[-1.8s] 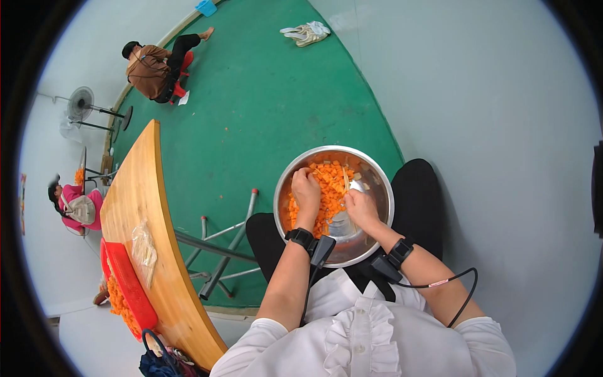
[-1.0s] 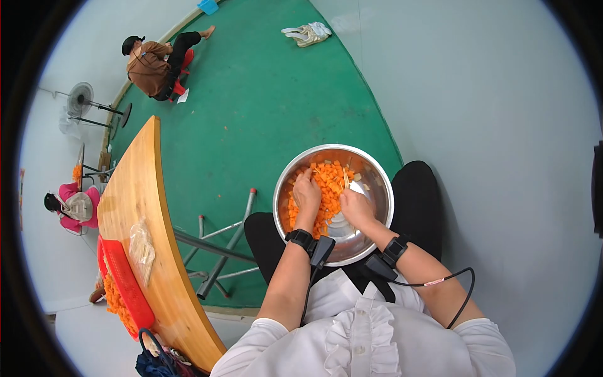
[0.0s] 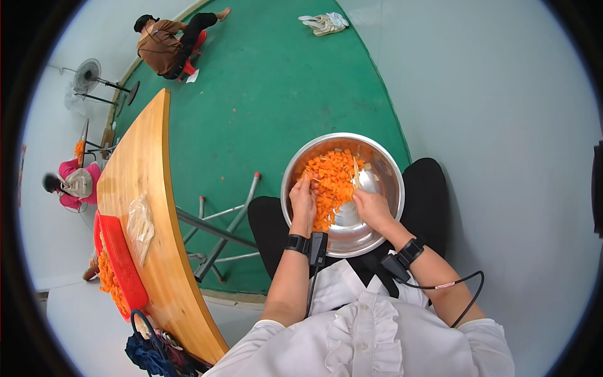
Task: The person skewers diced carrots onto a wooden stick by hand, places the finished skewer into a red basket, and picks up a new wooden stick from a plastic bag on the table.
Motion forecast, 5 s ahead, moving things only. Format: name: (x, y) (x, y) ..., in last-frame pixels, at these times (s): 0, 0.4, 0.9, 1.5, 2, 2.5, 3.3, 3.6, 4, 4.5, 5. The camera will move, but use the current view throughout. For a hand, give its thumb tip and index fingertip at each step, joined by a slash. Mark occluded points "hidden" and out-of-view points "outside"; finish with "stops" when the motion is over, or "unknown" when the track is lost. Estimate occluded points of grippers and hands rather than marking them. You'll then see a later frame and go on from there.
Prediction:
left hand: (306, 175)/(311, 173) (302, 175)/(309, 175) (305, 177)/(311, 177) (304, 178)/(311, 178) (306, 181)/(313, 180) (304, 178)/(308, 173) (324, 183)/(326, 182) (324, 188)/(328, 181) (321, 189)/(325, 180) (324, 188)/(329, 181) (330, 186)/(338, 181)
right hand: (354, 197)/(357, 199) (352, 198)/(356, 200) (350, 202)/(353, 205) (346, 208)/(344, 214) (346, 204)/(350, 205) (353, 200)/(353, 203) (348, 202)/(344, 208) (346, 203)/(343, 209) (345, 203)/(342, 209) (345, 204)/(344, 209) (346, 205)/(349, 211)

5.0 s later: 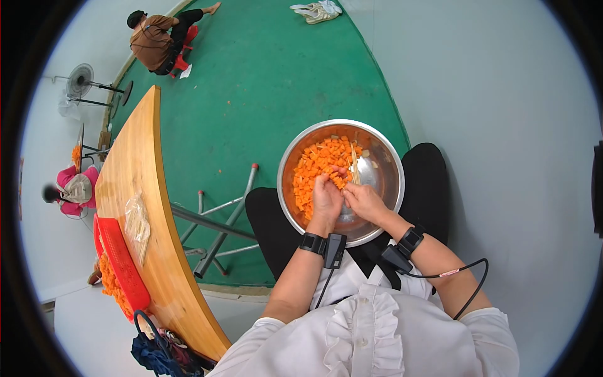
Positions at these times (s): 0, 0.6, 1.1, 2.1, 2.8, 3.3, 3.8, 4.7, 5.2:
left hand: (327, 174)/(336, 169) (319, 172)/(328, 162) (318, 174)/(327, 168) (304, 168)/(315, 160) (314, 171)/(321, 165) (315, 171)/(322, 166) (313, 173)/(320, 166) stops

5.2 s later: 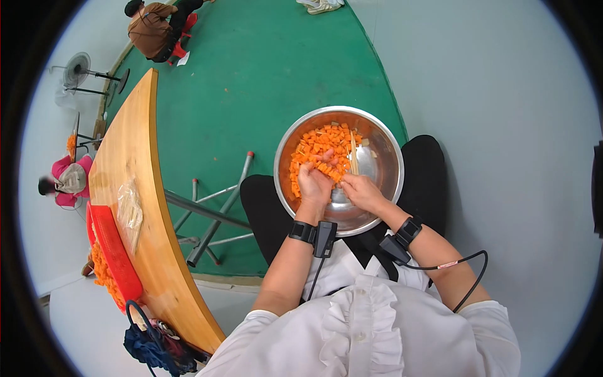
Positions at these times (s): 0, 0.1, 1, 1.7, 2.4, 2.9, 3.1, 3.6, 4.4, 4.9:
left hand: (312, 161)/(320, 157) (310, 162)/(319, 156) (298, 153)/(309, 151) (301, 153)/(311, 149) (310, 159)/(314, 153) (307, 161)/(312, 153) (308, 160)/(314, 153) (308, 161)/(316, 153) (304, 162)/(312, 153) (305, 162)/(313, 156)

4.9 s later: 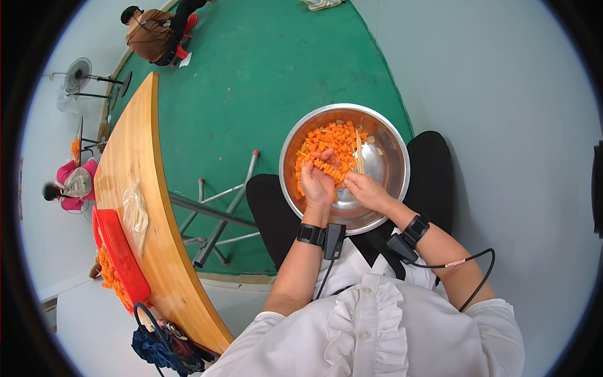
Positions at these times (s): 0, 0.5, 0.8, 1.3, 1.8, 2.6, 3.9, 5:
wooden skewer with diced carrots: (325, 167) (326, 167) (328, 162) (328, 166) (328, 168) (342, 154) (329, 165) (329, 166)
left hand: (310, 161)/(318, 155) (313, 161)/(323, 152) (307, 159)/(314, 148) (307, 156)/(313, 150) (310, 159)/(316, 153) (312, 163)/(309, 153) (305, 155)/(304, 149) (305, 160)/(303, 153)
right hand: (346, 181)/(346, 185) (347, 179)/(349, 183) (349, 177)/(349, 181) (350, 178)/(350, 182) (350, 180)/(352, 183) (361, 165)/(360, 169) (351, 177)/(354, 180) (352, 180)/(357, 182)

